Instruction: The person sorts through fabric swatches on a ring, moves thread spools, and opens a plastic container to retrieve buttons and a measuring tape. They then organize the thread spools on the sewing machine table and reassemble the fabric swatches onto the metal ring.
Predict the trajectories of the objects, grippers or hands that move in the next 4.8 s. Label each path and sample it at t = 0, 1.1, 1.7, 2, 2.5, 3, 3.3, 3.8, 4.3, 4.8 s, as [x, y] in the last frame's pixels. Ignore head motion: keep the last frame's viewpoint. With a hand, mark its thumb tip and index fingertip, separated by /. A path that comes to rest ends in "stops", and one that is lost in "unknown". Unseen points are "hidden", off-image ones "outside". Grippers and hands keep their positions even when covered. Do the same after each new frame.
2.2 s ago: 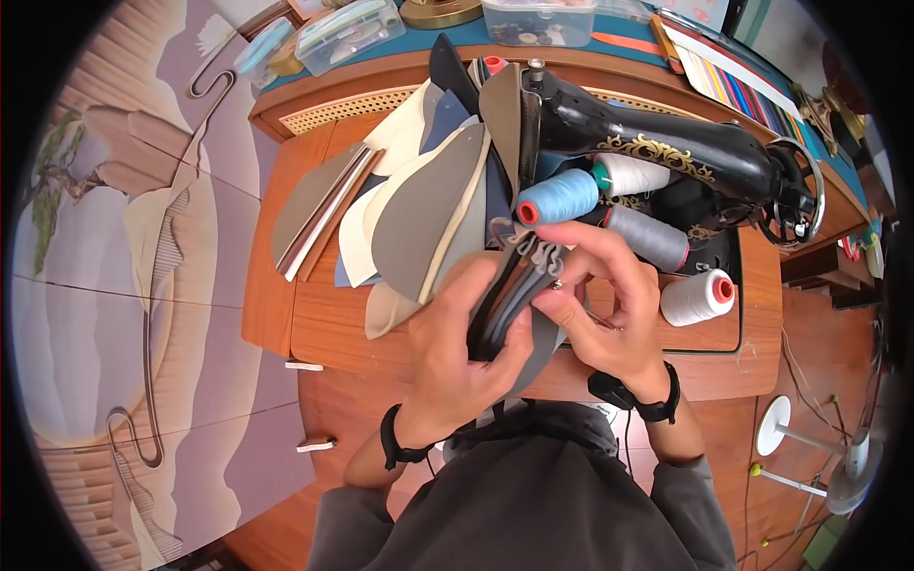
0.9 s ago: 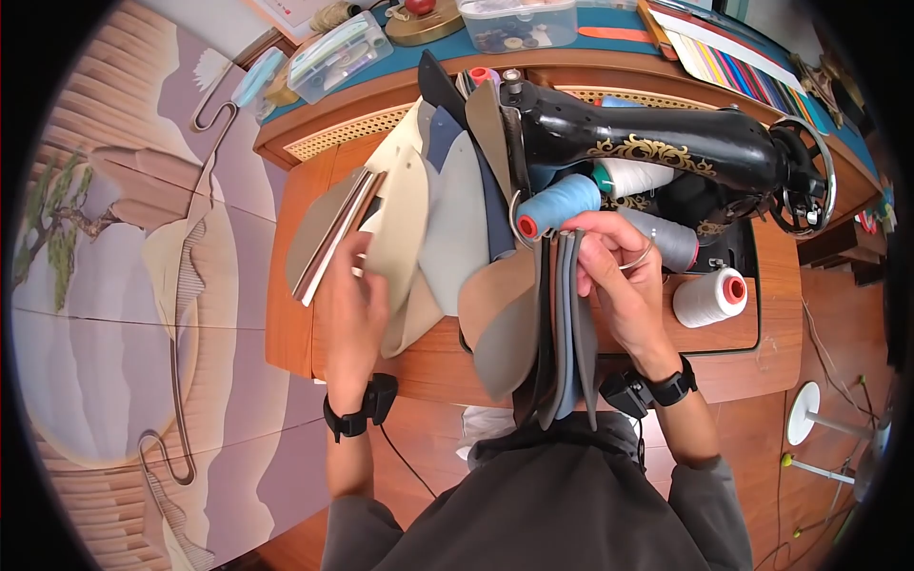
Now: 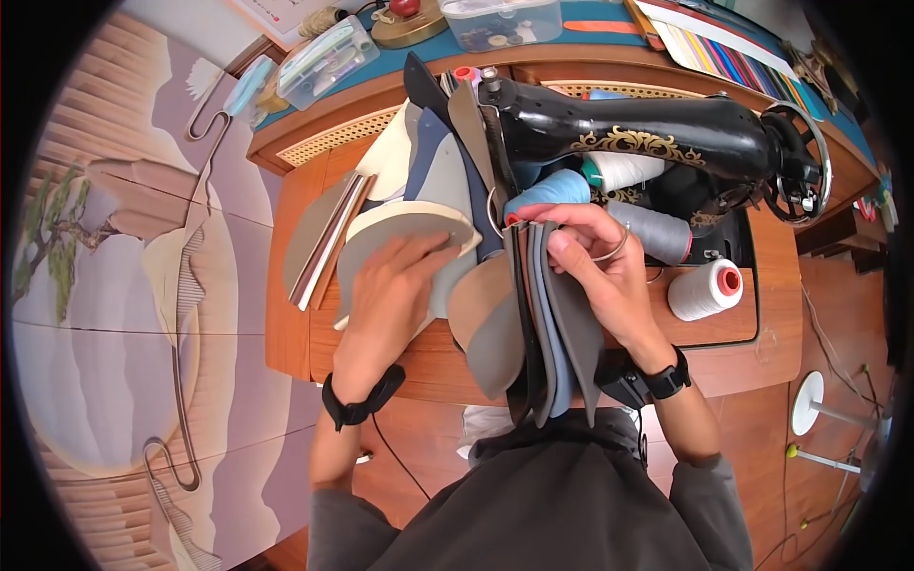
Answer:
bunch of fabric swatches on a metal ring: [540, 321] [534, 321] [516, 329] stops
taupe fabric swatch: [393, 240] [385, 255] [382, 260] [378, 260] [391, 271] [385, 264] [387, 260] [389, 260] [390, 247] [389, 246]
cream fabric swatch: [414, 211] [409, 214] [402, 283] [412, 269] [422, 258] [417, 254] [416, 255] [416, 254] [415, 256] [420, 263]
left hand: [426, 271]/[452, 249] [465, 264]/[472, 243] [400, 243]/[394, 221] [412, 246]/[408, 226] [427, 260]/[416, 245] [434, 260]/[408, 228] [429, 252]/[404, 225] [427, 254]/[419, 242] [422, 251]/[416, 238] [427, 252]/[424, 233]
right hand: [549, 244]/[538, 220] [545, 244]/[537, 221] [494, 248]/[495, 226] [473, 257]/[493, 243] [486, 241]/[531, 238] [491, 240]/[537, 237] stops

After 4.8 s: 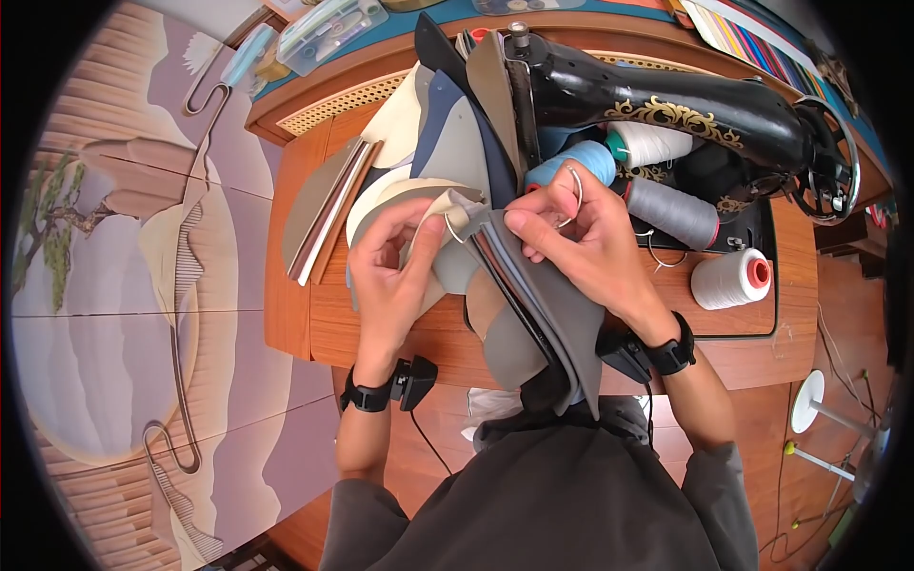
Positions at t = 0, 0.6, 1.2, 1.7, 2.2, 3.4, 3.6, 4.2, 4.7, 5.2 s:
taupe fabric swatch: [397, 217] [397, 217] [397, 217] [397, 217] [397, 217] [397, 217] [397, 217] [397, 217] [406, 273] [444, 235]
cream fabric swatch: [431, 236] [446, 230] [426, 252] [446, 234] [459, 245] [464, 285] [500, 265] [499, 296] [498, 300] [486, 296]
left hand: [439, 223]/[436, 202] [439, 247]/[460, 220] [439, 243]/[435, 215] [444, 231]/[440, 209] [454, 256]/[467, 241] [495, 252]/[484, 214] [462, 235]/[465, 197] [464, 193]/[452, 186] [497, 256]/[493, 230] [444, 220]/[450, 191]
right hand: [512, 219]/[564, 216] [516, 221]/[578, 219] [522, 217]/[586, 216] [524, 207]/[586, 208] [528, 218]/[591, 213] [560, 211]/[623, 234] [584, 208]/[643, 230] [605, 204]/[656, 219] [598, 206]/[649, 219] [549, 215]/[610, 218]

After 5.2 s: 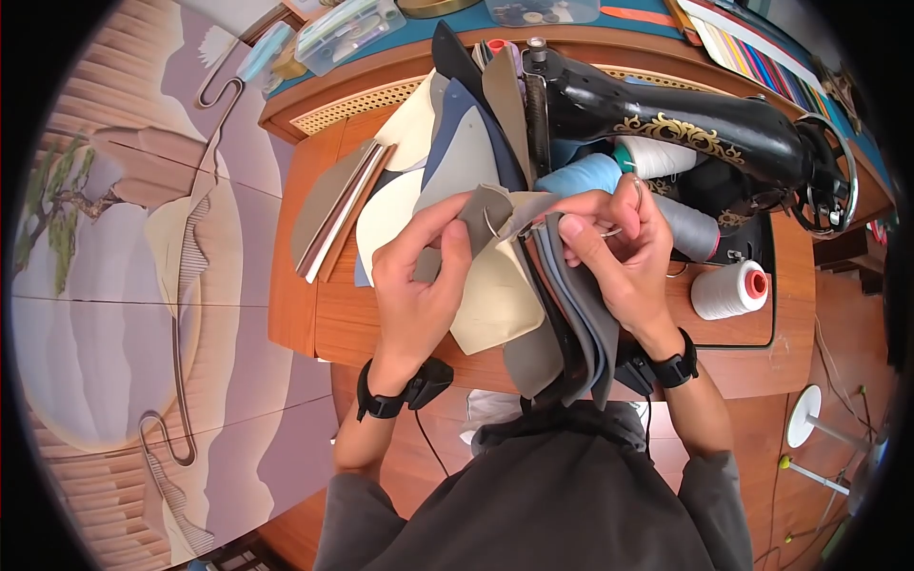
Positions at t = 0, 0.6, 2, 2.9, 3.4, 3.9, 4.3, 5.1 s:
bunch of fabric swatches on a metal ring: [557, 311] [550, 305] [414, 272] [412, 274] [414, 277] [421, 276] [419, 273] [306, 266]
taupe fabric swatch: [464, 236] [440, 264] [346, 277] [345, 277] [348, 275] [368, 270] [355, 279] [315, 305]
cream fabric swatch: [497, 297] [507, 298] [396, 212] [398, 208] [401, 210] [408, 210] [397, 211] hidden
left hand: [459, 223]/[466, 195] [548, 299]/[500, 206] [418, 281]/[385, 245] [425, 272]/[412, 251] [425, 276]/[409, 255] [448, 286]/[406, 246] [455, 274]/[449, 228] [312, 261]/[296, 234]
right hand: [559, 222]/[616, 227] [573, 220]/[624, 235] [469, 260]/[500, 250] [468, 282]/[502, 272] [472, 282]/[505, 273] [478, 274]/[501, 260] [468, 287]/[490, 265] [425, 224]/[418, 183]

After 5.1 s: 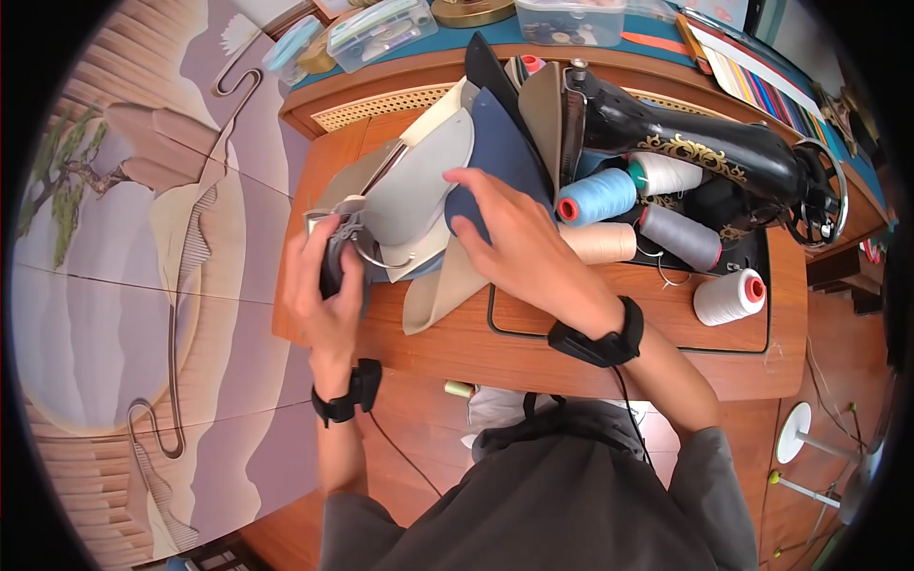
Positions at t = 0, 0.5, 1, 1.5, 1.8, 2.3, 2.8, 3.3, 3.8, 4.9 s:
bunch of fabric swatches on a metal ring: [340, 250] [386, 272] [363, 271] [353, 272] [345, 275] [373, 271] stops
taupe fabric swatch: [351, 287] [330, 300] [314, 308] [304, 320] [301, 324] [319, 306] stops
light gray fabric swatch: [417, 183] [417, 183] [398, 179] [402, 156] [437, 294] [467, 314] [477, 293] [468, 319] [451, 333] [446, 334]
left hand: [345, 246]/[334, 216] [397, 267]/[376, 237] [365, 267]/[379, 248] [342, 266]/[323, 241] [336, 263]/[344, 236] [385, 266]/[394, 253] [417, 270]/[411, 260] [417, 279]/[411, 273] [410, 281]/[401, 276] [409, 277]/[407, 260]
right hand: [463, 218]/[459, 179] [435, 160]/[474, 122] [432, 144]/[444, 130] [522, 89]/[496, 2] [386, 252]/[395, 243] [419, 253]/[416, 252] [438, 224]/[431, 228] [422, 252]/[410, 250] [417, 263]/[412, 256] [481, 174]/[479, 140]

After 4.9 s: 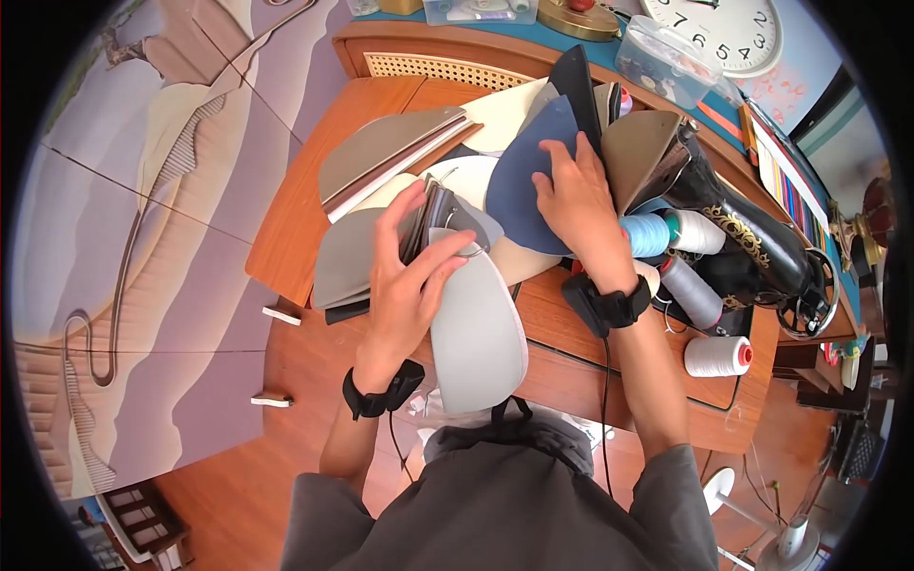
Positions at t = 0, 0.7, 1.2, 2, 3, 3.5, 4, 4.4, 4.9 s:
light gray fabric swatch: [477, 325] [477, 322] [463, 330] [460, 333] [458, 337] [458, 338] [517, 347] [518, 317] [517, 314]
navy blue fabric swatch: [531, 178] [539, 234] [508, 297] [513, 305] [498, 319] [500, 321] [471, 338] [466, 331] [464, 327]
left hand: [454, 254]/[461, 236] [452, 251]/[457, 240] [451, 250]/[453, 241] [452, 251]/[456, 241] [452, 254]/[457, 244] [451, 259]/[457, 248] [451, 260]/[436, 234] [446, 249]/[430, 213] [448, 250]/[445, 245]
right hand: [545, 175]/[554, 143] [554, 201]/[545, 148] [499, 272]/[495, 235] [488, 250]/[493, 240] [488, 242]/[468, 226] [480, 246]/[462, 235] [457, 246]/[462, 234] [539, 163]/[543, 141] [573, 203]/[553, 168]

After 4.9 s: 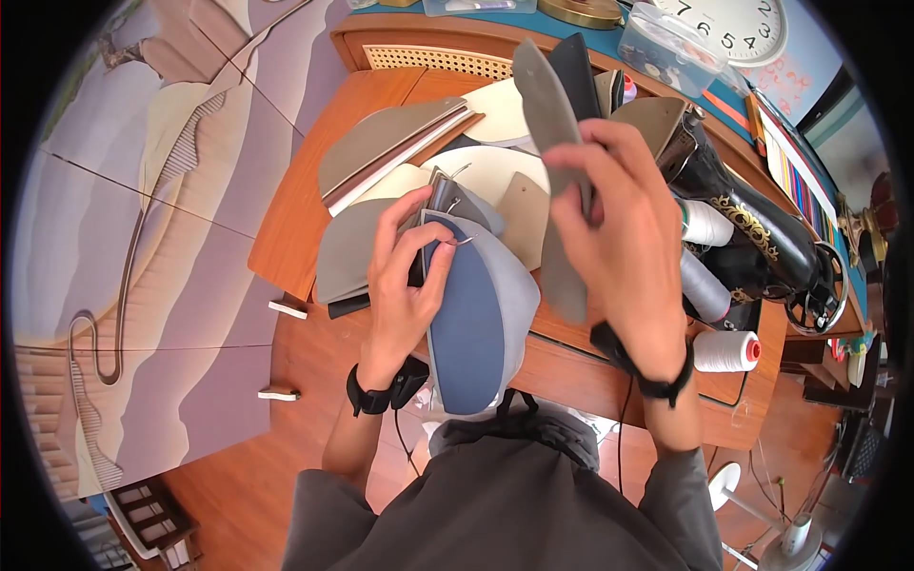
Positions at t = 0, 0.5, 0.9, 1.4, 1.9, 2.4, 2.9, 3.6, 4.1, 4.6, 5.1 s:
light gray fabric swatch: [520, 307] [507, 373] [504, 388] [505, 388] [499, 397] [502, 396] [502, 395] [511, 367] [510, 375] hidden hidden
navy blue fabric swatch: [466, 321] [468, 325] [467, 327] [468, 326] [461, 341] [462, 352] [464, 356] [466, 344] [469, 348] [444, 352] [447, 363]
warm gray fabric swatch: [557, 171] [511, 277] [517, 286] [532, 310] [513, 315] [503, 320] [517, 312] [508, 280] [497, 273] [569, 324] hidden
tan fabric swatch: [524, 217] [524, 217] [524, 217] [524, 217] [524, 217] [524, 217] [524, 217] [603, 198] [587, 303] [505, 319] [498, 330]
left hand: [448, 242]/[446, 237] [450, 247]/[464, 223] [452, 245]/[467, 228] [450, 245]/[465, 230] [447, 248]/[460, 233] [450, 250]/[462, 224] [465, 255]/[450, 199] [432, 240]/[391, 199] [451, 242]/[421, 218] [446, 247]/[460, 235] [447, 250]/[458, 236]
right hand: [576, 193]/[555, 157] [482, 218]/[468, 171] [493, 226]/[478, 176] [509, 229]/[488, 226] [479, 237]/[465, 230] [462, 241]/[463, 230] [549, 194]/[539, 170] [622, 164]/[615, 145] [587, 254]/[554, 247] [483, 234]/[467, 226] [475, 243]/[469, 227]

